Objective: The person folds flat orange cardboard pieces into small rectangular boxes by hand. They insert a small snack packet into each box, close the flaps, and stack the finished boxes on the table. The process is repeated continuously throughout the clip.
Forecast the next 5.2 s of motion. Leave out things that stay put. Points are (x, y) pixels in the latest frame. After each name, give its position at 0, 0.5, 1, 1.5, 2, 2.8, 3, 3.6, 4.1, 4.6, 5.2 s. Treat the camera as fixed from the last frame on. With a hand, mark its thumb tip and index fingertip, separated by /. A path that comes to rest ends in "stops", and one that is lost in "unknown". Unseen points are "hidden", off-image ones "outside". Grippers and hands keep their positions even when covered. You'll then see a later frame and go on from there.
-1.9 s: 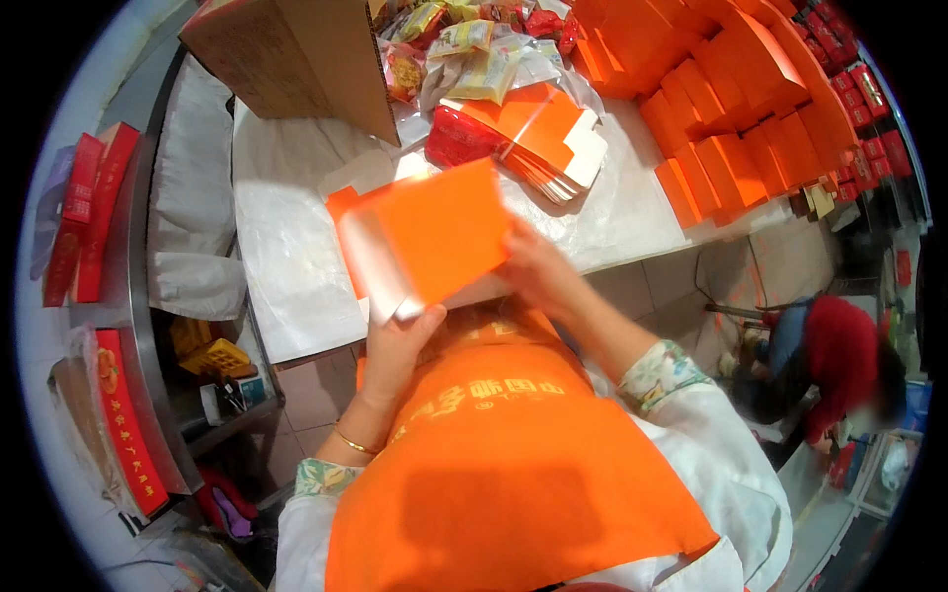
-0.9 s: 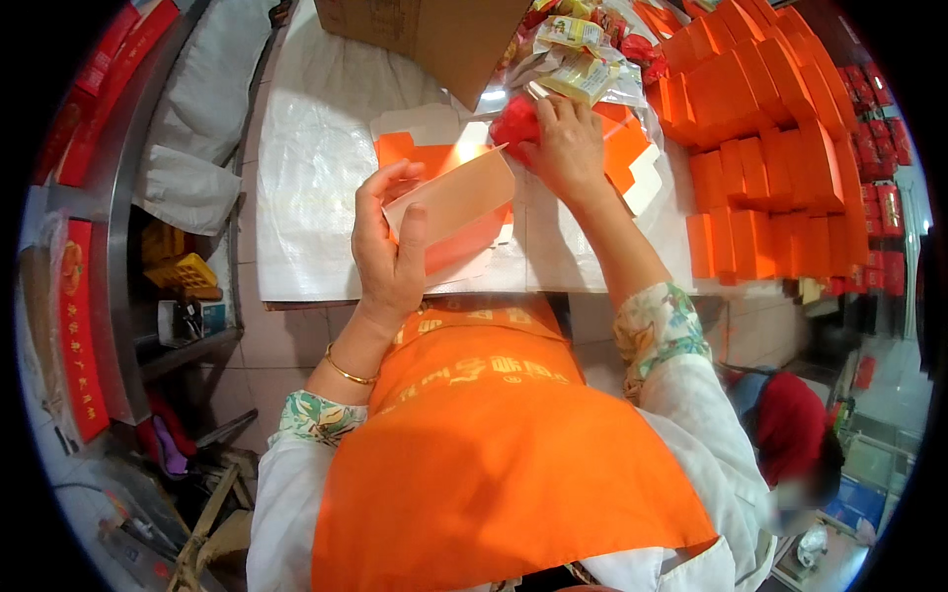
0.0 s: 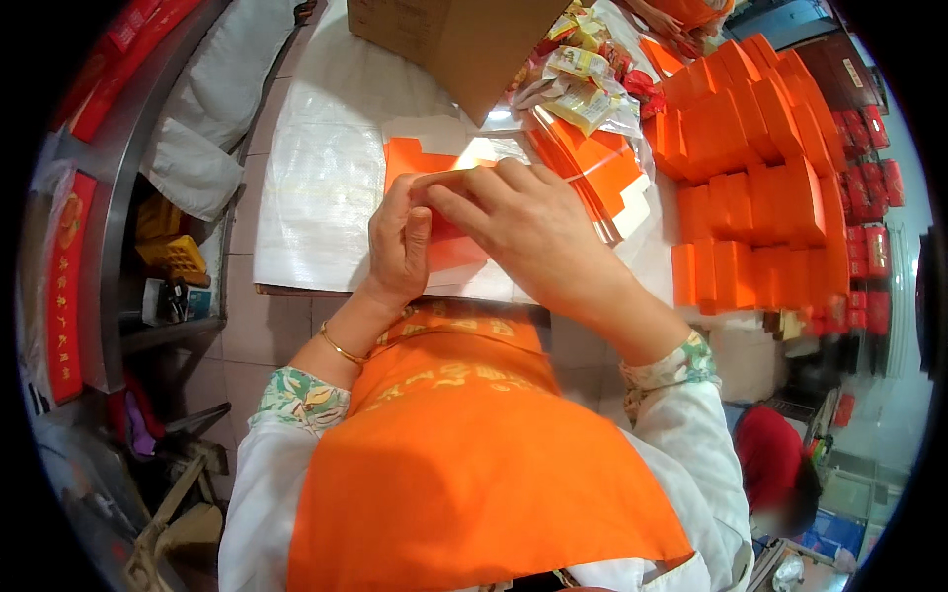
orange cardboard box: (452, 229) (469, 228) (468, 232) (455, 243) (457, 225) (459, 226) (461, 220) (435, 214) (433, 239) (455, 238) (457, 240)
red snack packet: (526, 192) (471, 233) (476, 248) (461, 252) hidden hidden hidden hidden (446, 246) (464, 242) hidden
left hand: (426, 206)/(437, 178) (433, 232)/(438, 185) (406, 217)/(437, 193) (395, 218)/(423, 199) (409, 200)/(435, 194) (414, 208)/(432, 189) (411, 206)/(428, 188) (384, 193)/(396, 169) (387, 213)/(397, 191) (410, 210)/(426, 213) (416, 218)/(431, 210)
right hand: (489, 219)/(450, 189) (529, 208)/(522, 171) (499, 182)/(497, 185) (474, 205)/(484, 188) (445, 198)/(473, 195) (527, 211)/(511, 170) (526, 214)/(496, 181) (503, 216)/(471, 185) (484, 245)/(466, 209) (498, 221)/(479, 204) (501, 219)/(481, 210)

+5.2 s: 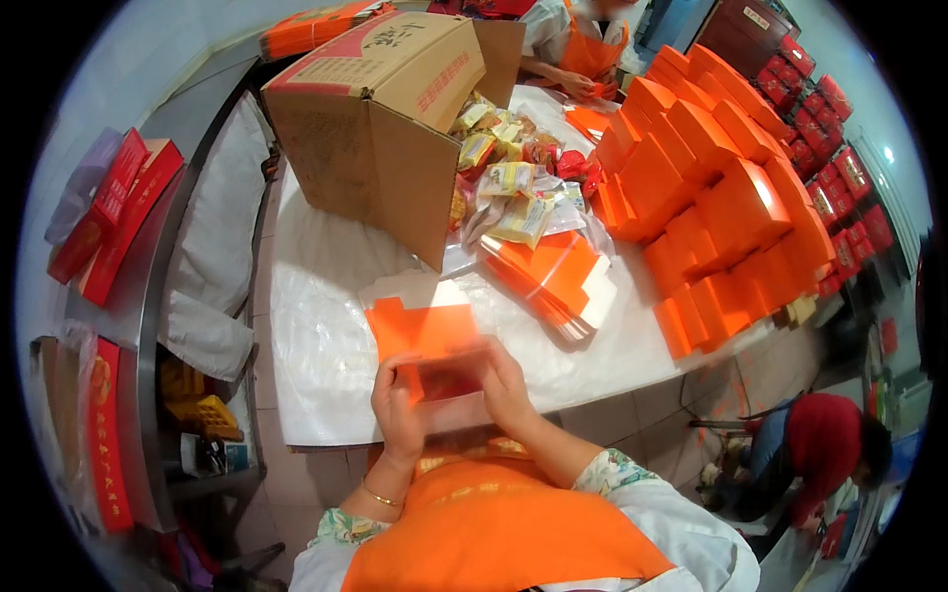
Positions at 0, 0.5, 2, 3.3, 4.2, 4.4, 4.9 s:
left hand: (404, 373)/(416, 362) (399, 368)/(420, 366) (401, 393)/(418, 364) (435, 401)/(430, 351) (425, 386)/(440, 362) (425, 389)/(441, 361) (430, 393)/(419, 339)
right hand: (476, 354)/(458, 350) (475, 380)/(457, 361) (477, 388)/(451, 355) (463, 391)/(452, 347) (472, 380)/(449, 357) (471, 382)/(450, 355) (476, 391)/(477, 334)

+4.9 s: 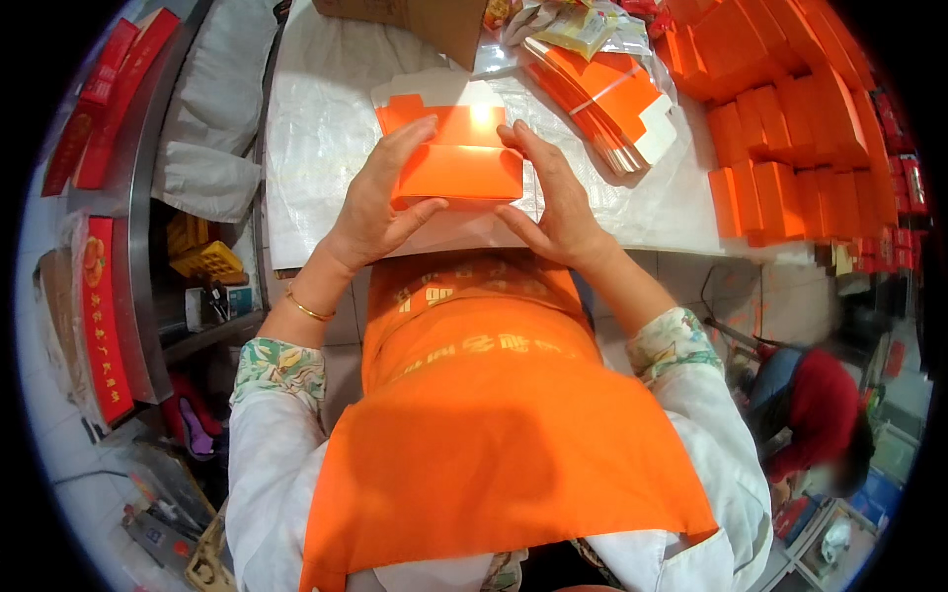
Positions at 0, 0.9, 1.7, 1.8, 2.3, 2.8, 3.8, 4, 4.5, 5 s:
orange cardboard box: (459, 176) (730, 174) (799, 194) (802, 190) (803, 203) (798, 207) (802, 195) stops
orange cardboard box: (441, 121) (441, 121) (441, 121) (441, 121) (441, 121) (441, 121) (441, 121) (434, 145) (430, 132) (479, 246)
left hand: (443, 200)/(436, 129) (524, 168)/(492, 86) (463, 212)/(474, 189) (464, 214)/(476, 192) (466, 217)/(479, 199) (468, 219)/(478, 202) (393, 182)/(379, 158) (400, 177)/(384, 154) (383, 160)/(384, 130) (411, 205)/(440, 183)
right hand: (500, 205)/(511, 131) (701, 210)/(690, 185) (783, 213)/(804, 227) (788, 212)/(816, 216) (788, 229)/(797, 211) (766, 213)/(802, 218) (568, 169)/(561, 150) (496, 168)/(504, 132) (505, 176)/(512, 131) (554, 188)/(504, 147)

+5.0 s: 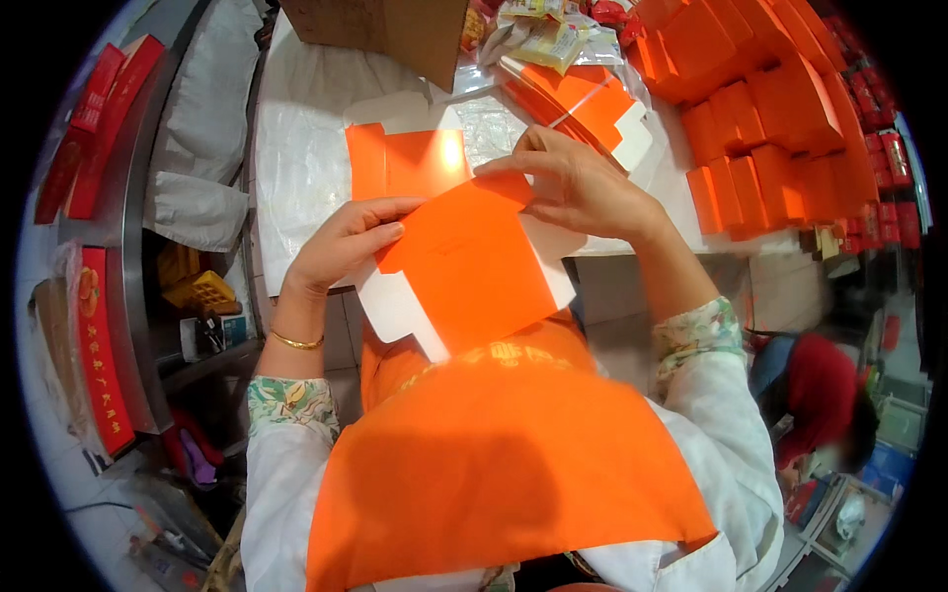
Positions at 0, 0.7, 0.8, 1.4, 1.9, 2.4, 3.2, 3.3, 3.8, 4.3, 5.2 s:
orange cardboard box: (467, 263) (444, 189) (471, 198) (475, 214) (469, 209) (496, 243) (526, 256) (531, 262) (533, 268) (525, 287) (532, 309)
left hand: (399, 227)/(425, 205) (430, 187)/(411, 176) (449, 200)/(426, 185) (453, 214)/(442, 191) (442, 206)/(408, 162) (450, 219)/(449, 190) (436, 220)/(463, 200) (445, 227)/(471, 207) (461, 230)/(484, 211) (458, 213)/(471, 199) (467, 269)/(445, 195)
right hand: (535, 202)/(484, 166) (530, 166)/(547, 127) (508, 188)/(536, 144) (510, 198)/(522, 151) (515, 189)/(520, 140) (546, 205)/(531, 182) (600, 220)/(557, 187) (605, 233)/(558, 208) (593, 218)/(571, 200) (567, 222)/(549, 213) (513, 243)/(474, 236)

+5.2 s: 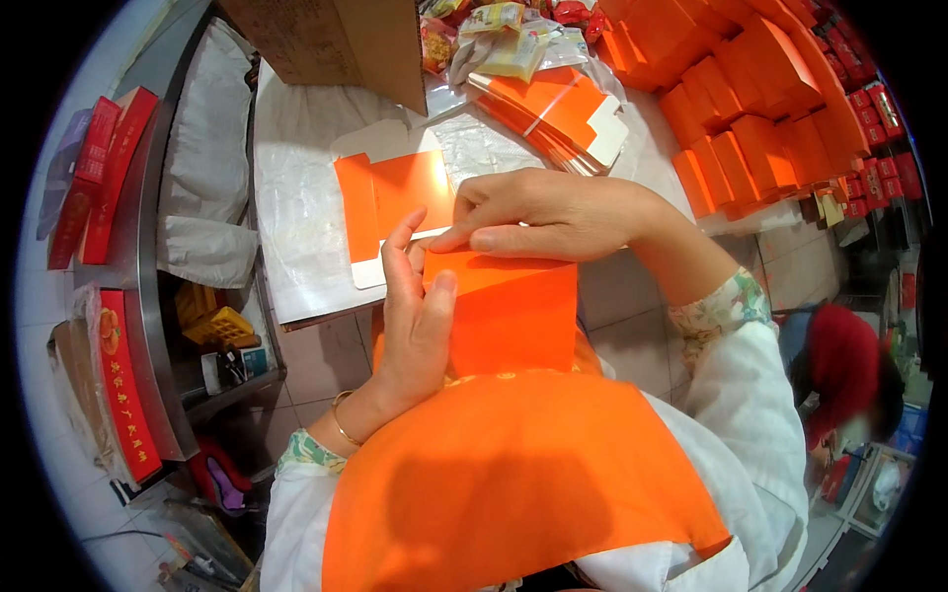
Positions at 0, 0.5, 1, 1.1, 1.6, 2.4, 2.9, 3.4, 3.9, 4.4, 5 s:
orange cardboard box: (507, 308) (509, 299) (517, 302) (518, 301) (518, 301) (522, 300) (521, 294) (517, 295) (526, 289) (529, 143) (382, 209)
left hand: (446, 278)/(421, 213) (452, 276)/(469, 240) (487, 266)/(487, 230) (480, 257)/(485, 229) (461, 255)/(494, 236) (468, 253)/(495, 232) (453, 255)/(486, 232) (451, 256)/(483, 232) (465, 264)/(492, 237) (391, 227)/(383, 194) (371, 254)/(331, 231)
right hand: (479, 247)/(450, 247) (550, 236)/(516, 235) (547, 270)/(516, 227) (547, 257)/(516, 227) (565, 257)/(519, 228) (568, 252)/(525, 230) (578, 239)/(532, 219) (569, 243)/(526, 222) (574, 270)/(533, 236) (609, 160)/(586, 130) (497, 127)/(497, 106)

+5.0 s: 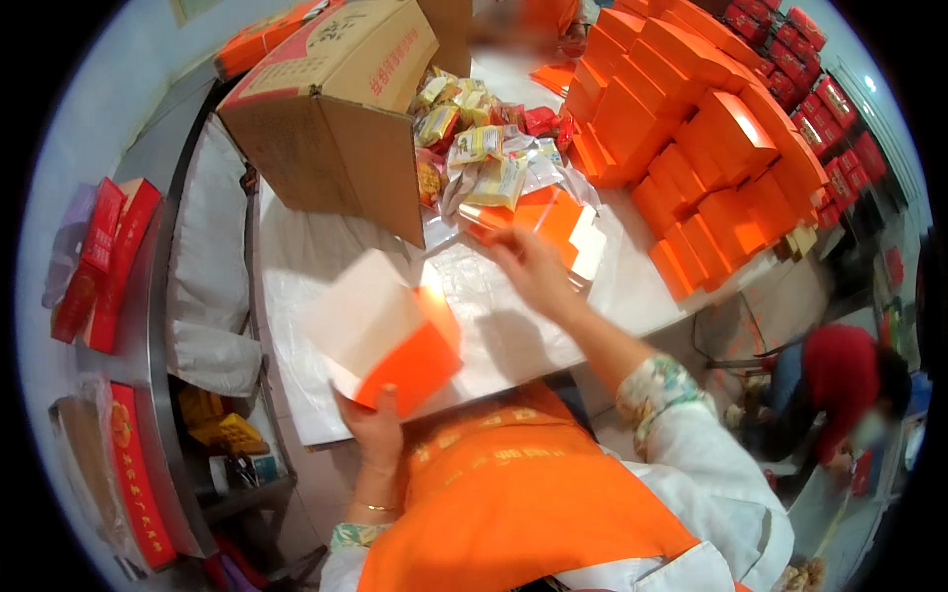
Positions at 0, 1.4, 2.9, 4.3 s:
orange cardboard box: (391, 340) (492, 305) (493, 297) (502, 324)
yellow snack packet: (476, 145) (620, 209) (497, 307) (505, 321)
left hand: (386, 383)/(346, 361) (482, 343)/(451, 316) (464, 299)/(465, 278) (459, 299)/(481, 297)
right hand: (488, 258)/(486, 237) (621, 225)/(615, 202) (515, 281)/(501, 266) (511, 300)/(495, 294)

